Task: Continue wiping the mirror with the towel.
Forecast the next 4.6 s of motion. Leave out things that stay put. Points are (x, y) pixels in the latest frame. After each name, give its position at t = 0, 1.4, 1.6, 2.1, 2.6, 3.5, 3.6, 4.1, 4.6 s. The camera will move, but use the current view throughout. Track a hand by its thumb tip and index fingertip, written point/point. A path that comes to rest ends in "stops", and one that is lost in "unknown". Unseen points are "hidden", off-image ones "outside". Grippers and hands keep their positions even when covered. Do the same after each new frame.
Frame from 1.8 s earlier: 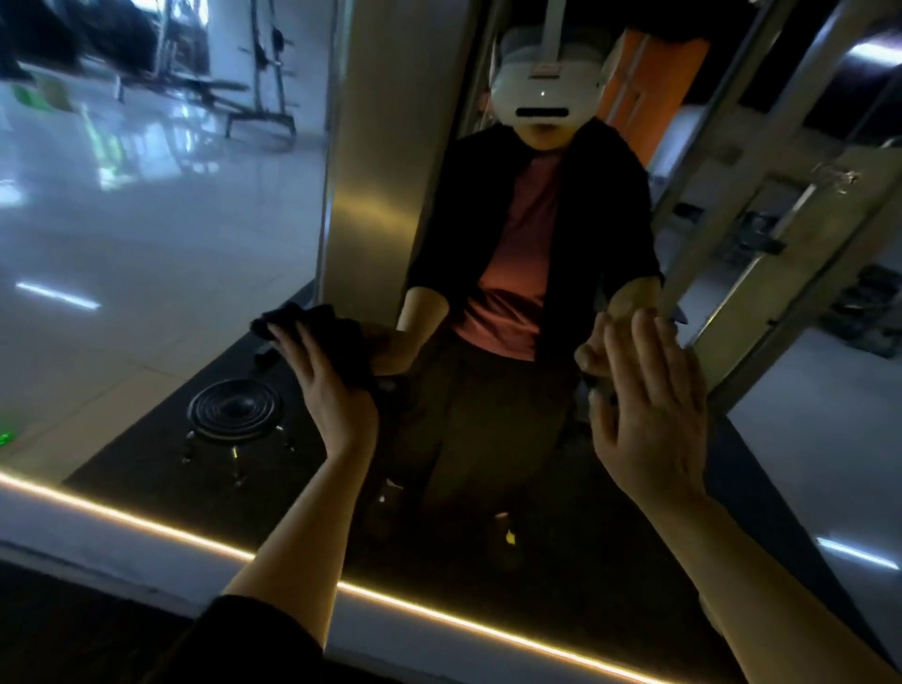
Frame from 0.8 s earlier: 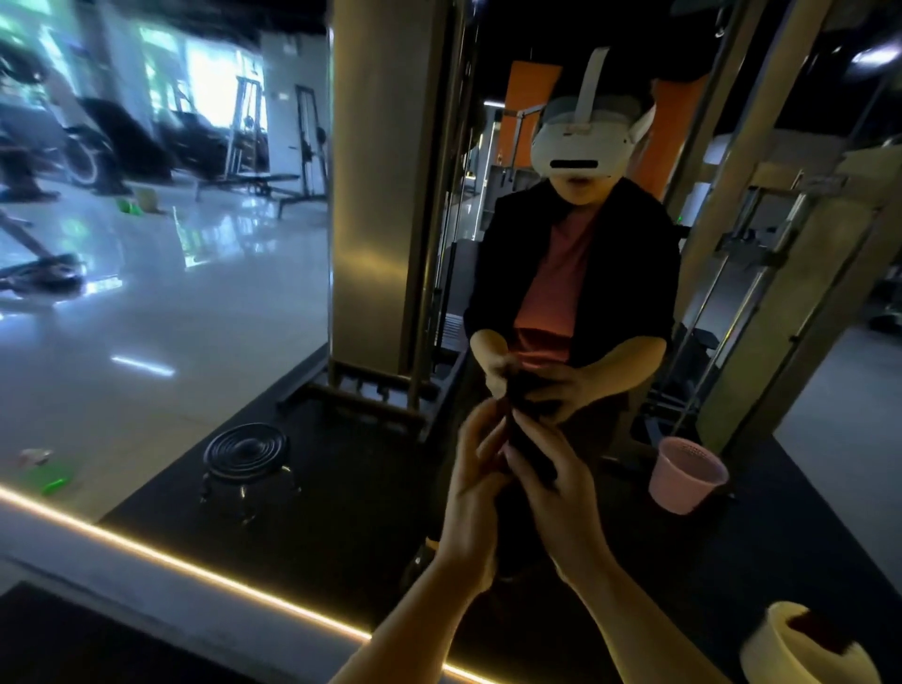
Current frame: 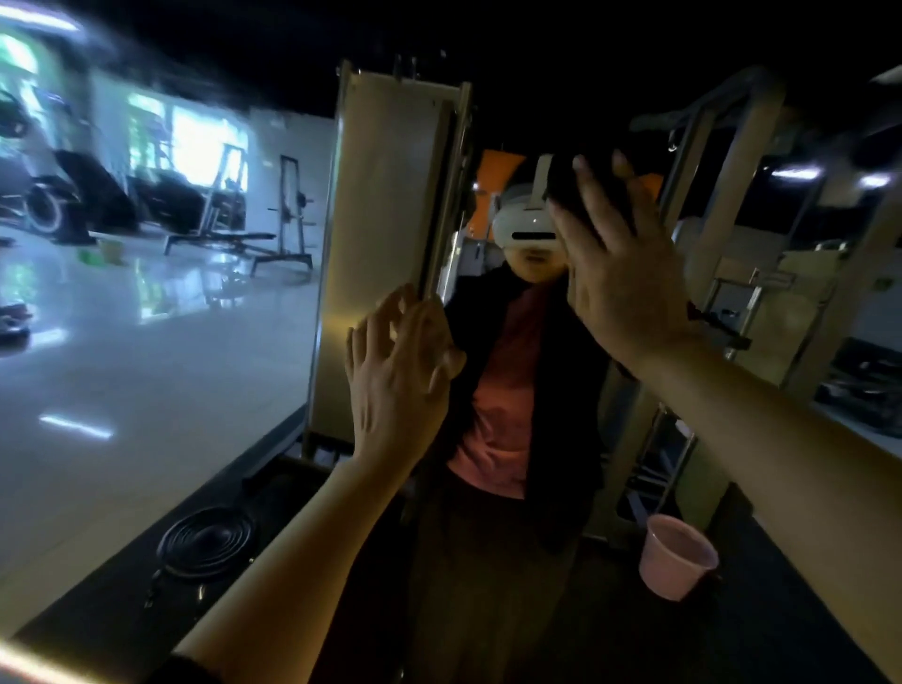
dark brown towel: (592, 197) (607, 334) (646, 364) (797, 211) outside outside outside outside outside
left hand: (451, 357)/(422, 293) (467, 378)/(458, 314) (558, 415)/(552, 329) (716, 384)/(709, 308) (742, 342)/(760, 249) (774, 250)/(786, 174) (869, 275)/(898, 191) outside outside
right hand: (581, 232)/(565, 196) (574, 369)/(544, 336) (621, 392)/(600, 353) (775, 250)/(757, 195) outside outside outside outside outside

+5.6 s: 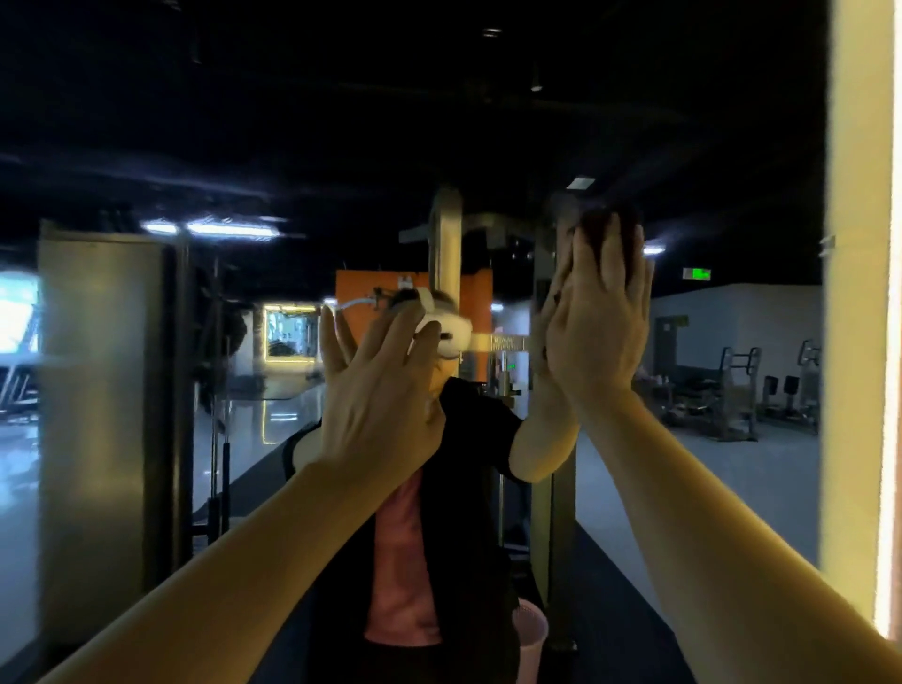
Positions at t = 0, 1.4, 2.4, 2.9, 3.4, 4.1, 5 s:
dark brown towel: (606, 240) (852, 267) (74, 181) (116, 144) outside outside outside
left hand: (429, 399)/(426, 333) (630, 396)/(635, 318) (48, 375)/outside outside outside outside outside
right hand: (569, 282)/(587, 224) (810, 293)/(828, 257) (55, 234)/(64, 166) (104, 206)/(94, 122) outside outside outside

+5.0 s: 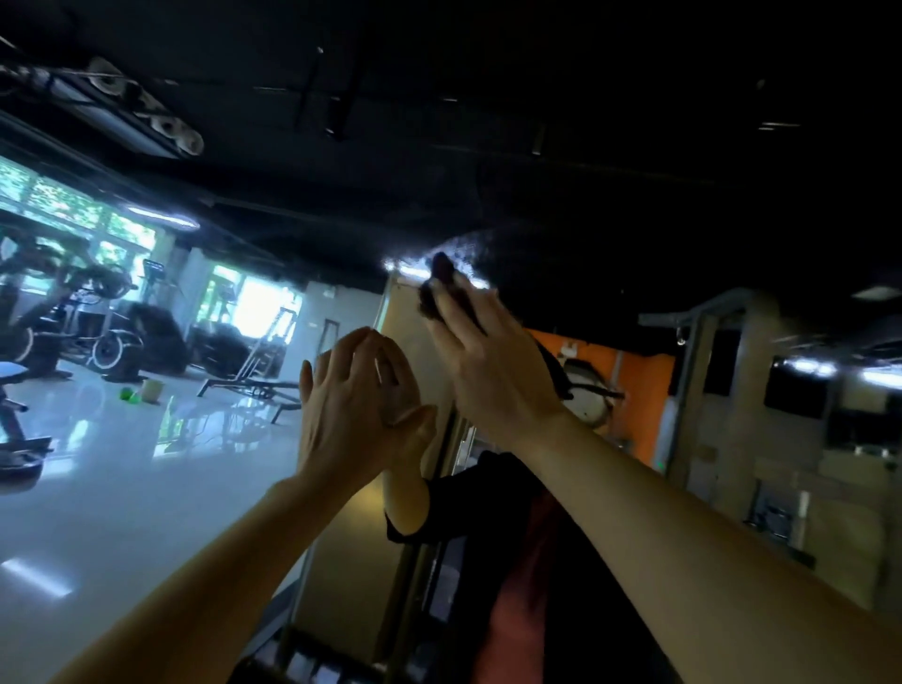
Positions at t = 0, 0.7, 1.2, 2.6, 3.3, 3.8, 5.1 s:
dark brown towel: (447, 292) (459, 260) (308, 275) (665, 405) outside hidden hidden
left hand: (433, 408)/(381, 344) (351, 415)/(305, 338) (277, 387)/(255, 335) (536, 515)/(512, 426) outside unknown
right hand: (458, 332)/(442, 302) (441, 302)/(442, 255) (324, 317)/(307, 283) (645, 445)/(639, 390) outside unknown

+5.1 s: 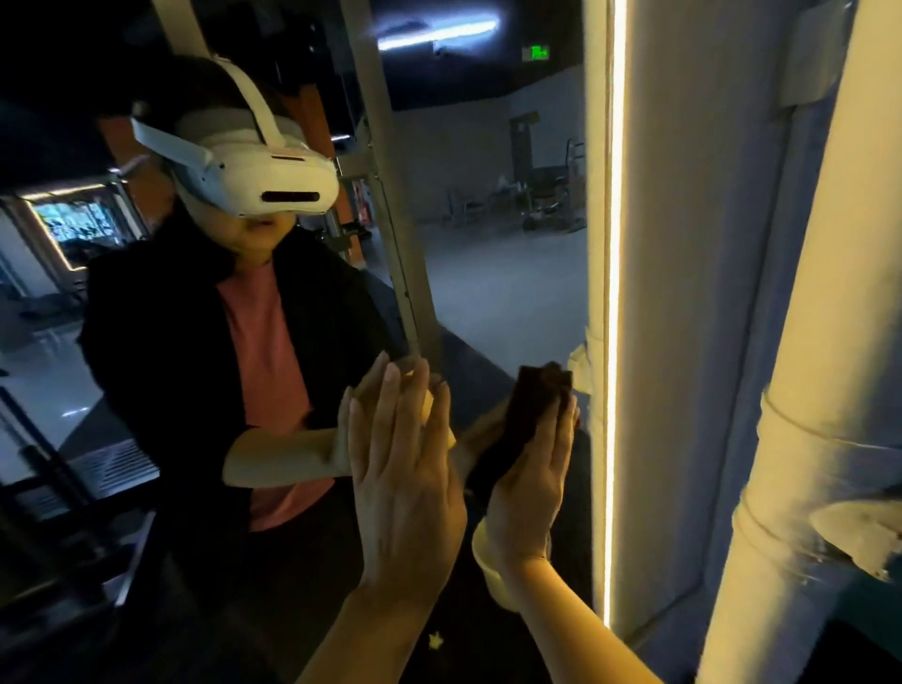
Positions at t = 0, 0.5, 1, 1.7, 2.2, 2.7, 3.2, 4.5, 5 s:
dark brown towel: (543, 409) (585, 381) (599, 276) outside outside outside outside hidden outside
left hand: (439, 433)/(434, 378) (467, 446)/(460, 388) (468, 377)/(492, 305) outside outside outside outside unknown
right hand: (514, 433)/(552, 398) (571, 395)/(604, 360) (594, 287)/(607, 257) outside unknown

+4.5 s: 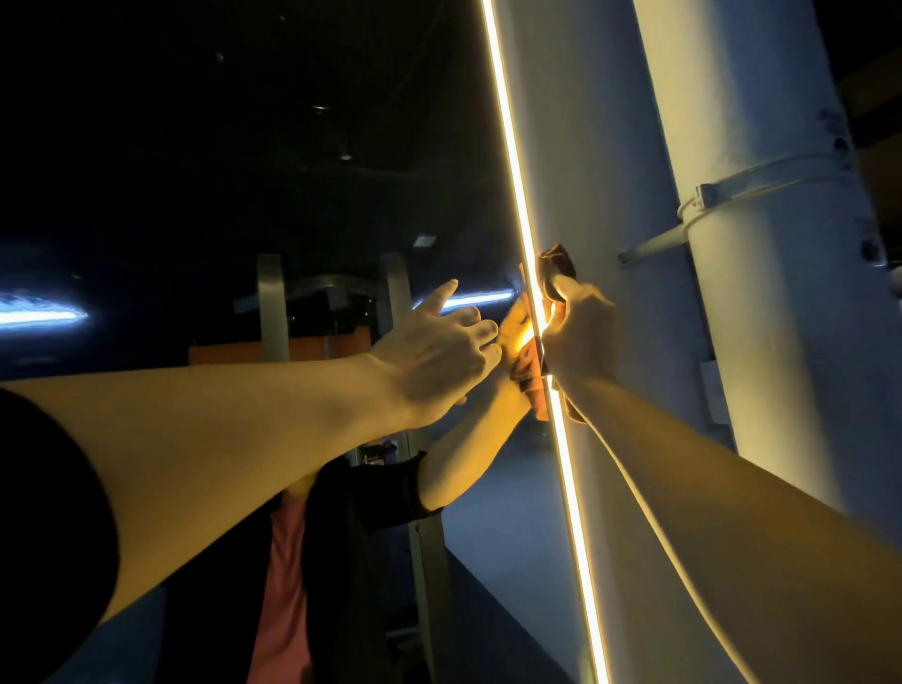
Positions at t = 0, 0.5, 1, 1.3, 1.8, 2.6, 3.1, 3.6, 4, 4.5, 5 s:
dark brown towel: hidden (584, 364) (595, 399) (598, 410) (607, 428) (595, 489) (599, 545) (654, 668) outside outside outside

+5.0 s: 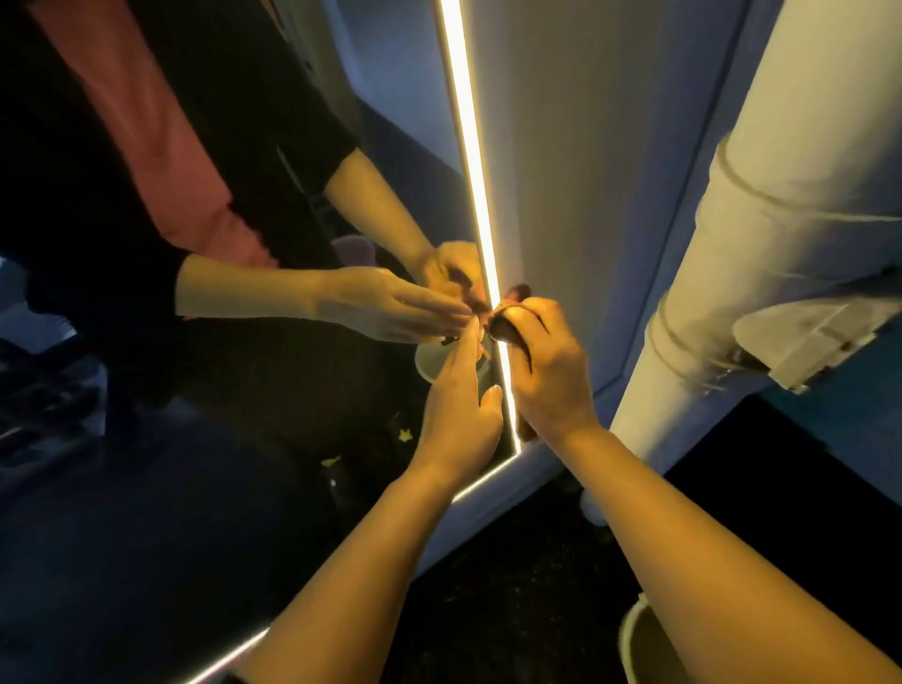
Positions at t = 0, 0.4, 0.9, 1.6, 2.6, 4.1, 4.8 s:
dark brown towel: (512, 331) (551, 400) (523, 452) (544, 440) (499, 512) (504, 505) (475, 525)
left hand: (498, 385)/(473, 310) (506, 412)/(480, 346) (503, 442)/(494, 382) (503, 480)/(500, 426) (475, 527)/(478, 488) (447, 550)/(459, 516) (421, 570)/(429, 527)
right hand: (509, 335)/(505, 317) (555, 357)/(555, 341) (527, 428)/(517, 419) (546, 428)/(549, 415) (507, 496)/(502, 487) (516, 487)/(514, 476) (483, 518)/(472, 503)

